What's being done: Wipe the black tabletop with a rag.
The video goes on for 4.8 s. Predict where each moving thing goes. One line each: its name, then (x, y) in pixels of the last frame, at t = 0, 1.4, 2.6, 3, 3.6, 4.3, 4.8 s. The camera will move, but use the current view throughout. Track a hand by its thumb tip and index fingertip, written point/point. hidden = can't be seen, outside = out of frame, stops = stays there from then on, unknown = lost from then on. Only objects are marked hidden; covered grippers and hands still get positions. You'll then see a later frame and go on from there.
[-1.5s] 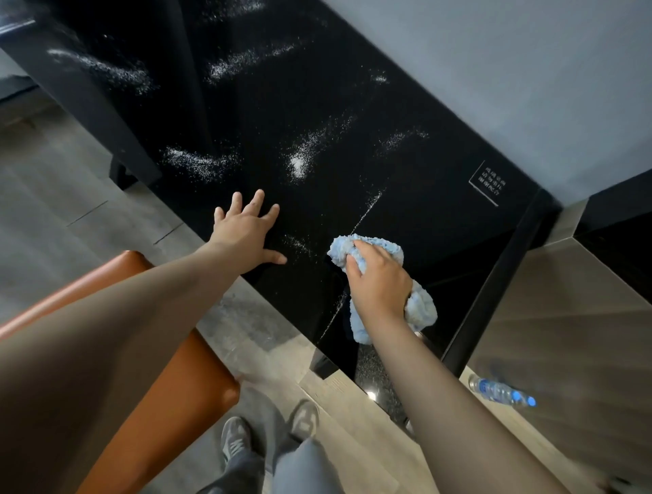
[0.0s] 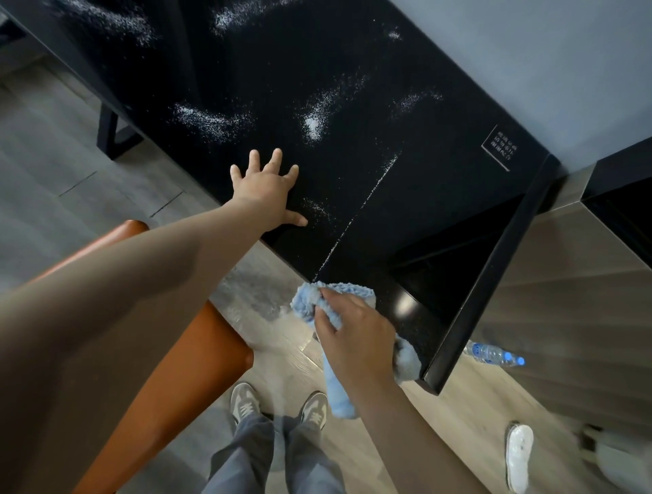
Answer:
light blue rag: (351, 341) (492, 99) (463, 100) (450, 119) (429, 149) (410, 182) (386, 217)
left hand: (306, 219)/(296, 160) (368, 157)/(354, 107) (372, 154)/(354, 89) (372, 150)/(354, 86) (326, 183)/(303, 117) (321, 188)/(295, 128) (277, 217)/(258, 158)
right hand: (319, 307)/(320, 287) (491, 61)/(488, 55) (450, 72)/(448, 65) (435, 90)/(431, 82) (409, 122)/(407, 112) (384, 155)/(383, 143) (356, 192)/(356, 178)

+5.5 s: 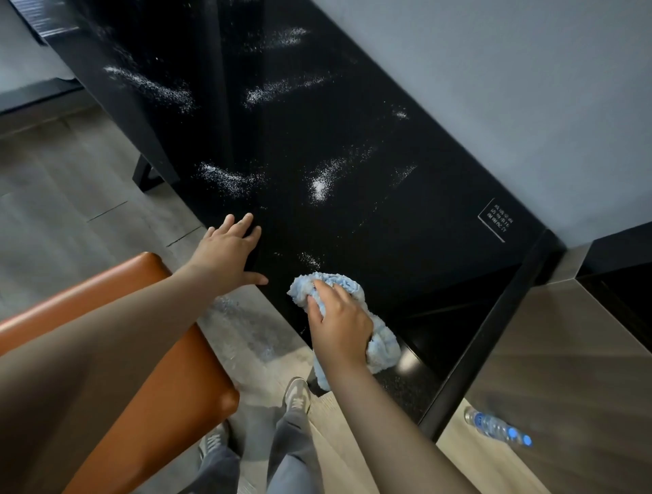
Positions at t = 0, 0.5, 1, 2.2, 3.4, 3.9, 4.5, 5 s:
light blue rag: (342, 326) (319, 358) (343, 340) (468, 153) (445, 158) (430, 175) (404, 203) (383, 232)
left hand: (269, 278)/(259, 220) (268, 277)/(259, 220) (264, 279)/(259, 220) (352, 192)/(329, 141) (353, 196)/(329, 142) (353, 195)/(330, 142) (336, 198)/(321, 147) (283, 241)/(271, 195)
right hand: (314, 296)/(317, 280) (284, 324)/(290, 306) (331, 291)/(339, 275) (464, 122)/(461, 118) (432, 133)/(431, 132) (414, 149)/(412, 143) (384, 177)/(384, 171) (357, 205)/(357, 197)

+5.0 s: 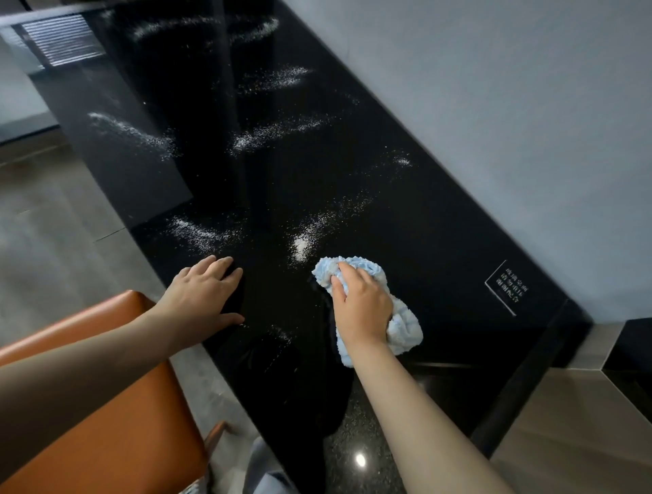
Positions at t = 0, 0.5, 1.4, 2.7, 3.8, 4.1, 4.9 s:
light blue rag: (367, 307) (334, 343) (264, 417) (402, 259) (441, 172) (433, 180) (407, 204)
left hand: (250, 314)/(244, 258) (242, 327)/(237, 268) (202, 333)/(235, 272) (273, 258)/(268, 224) (306, 213)/(296, 176) stops
right hand: (338, 275)/(341, 262) (303, 311)/(306, 296) (225, 381)/(233, 358) (391, 215)/(393, 206) (430, 142)/(430, 147) (417, 153)/(418, 155) (386, 177)/(388, 172)

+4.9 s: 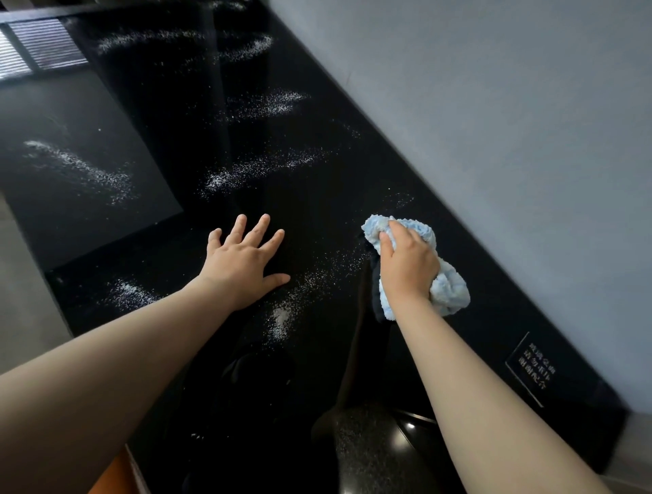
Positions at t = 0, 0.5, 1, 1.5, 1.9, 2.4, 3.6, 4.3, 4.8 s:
light blue rag: (413, 265) (391, 291) (367, 318) (340, 348) (318, 373) (269, 427) outside (330, 410) (437, 247)
left hand: (290, 273)/(282, 224) (272, 278)/(268, 235) (215, 344)/(217, 278) (163, 407)/(169, 316) (166, 404)/(170, 315) (154, 390)/(173, 316) (145, 395)/(171, 318) (176, 352)/(184, 301) (258, 281)/(257, 219)
right hand: (388, 232)/(391, 224) (361, 260)/(366, 250) (334, 285)/(340, 271) (300, 315)/(309, 298) (278, 337)/(288, 319) (222, 392)/(233, 369) outside/(115, 468) (319, 344)/(327, 324) (433, 204)/(434, 199)

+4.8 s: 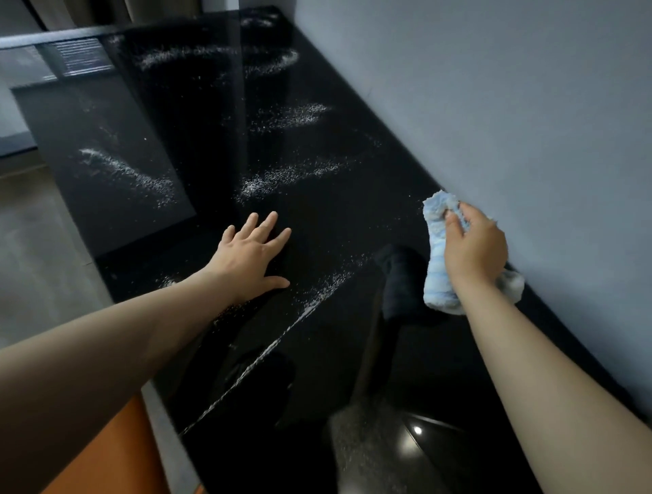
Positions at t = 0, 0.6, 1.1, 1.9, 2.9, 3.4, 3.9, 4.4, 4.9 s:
light blue rag: (459, 253) (462, 210) (451, 218) (417, 245) (367, 295) (345, 322) (310, 355) (268, 397) (226, 442)
left hand: (290, 281)/(289, 224) (293, 278)/(286, 220) (293, 278)/(287, 220) (294, 278)/(288, 221) (267, 285)/(264, 230) (209, 339)/(209, 257) (201, 339)/(198, 258) (163, 351)/(156, 267) (155, 344)/(146, 277)
right hand: (457, 212)/(457, 207) (456, 177)/(455, 181) (438, 186)/(438, 196) (400, 212)/(399, 217) (341, 260)/(346, 250) (312, 286)/(322, 273) (272, 319)/(283, 301) (223, 364)/(234, 343) (176, 410)/(186, 384)

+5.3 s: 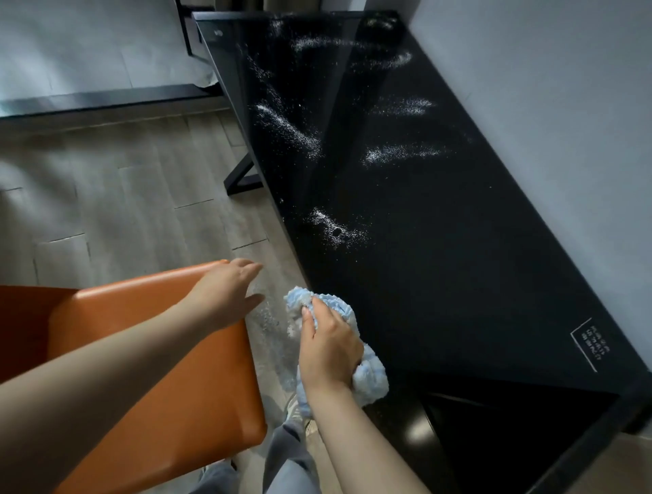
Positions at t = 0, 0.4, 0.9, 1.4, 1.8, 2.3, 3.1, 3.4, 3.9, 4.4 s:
light blue rag: (333, 347) (318, 401) (356, 466) outside outside hidden hidden hidden outside outside
left hand: (265, 294)/(262, 260) (217, 345)/(216, 315) (197, 433)/(188, 377) outside outside unknown
right hand: (307, 307)/(311, 295) (296, 343)/(299, 338) (312, 407)/(314, 377) outside unknown

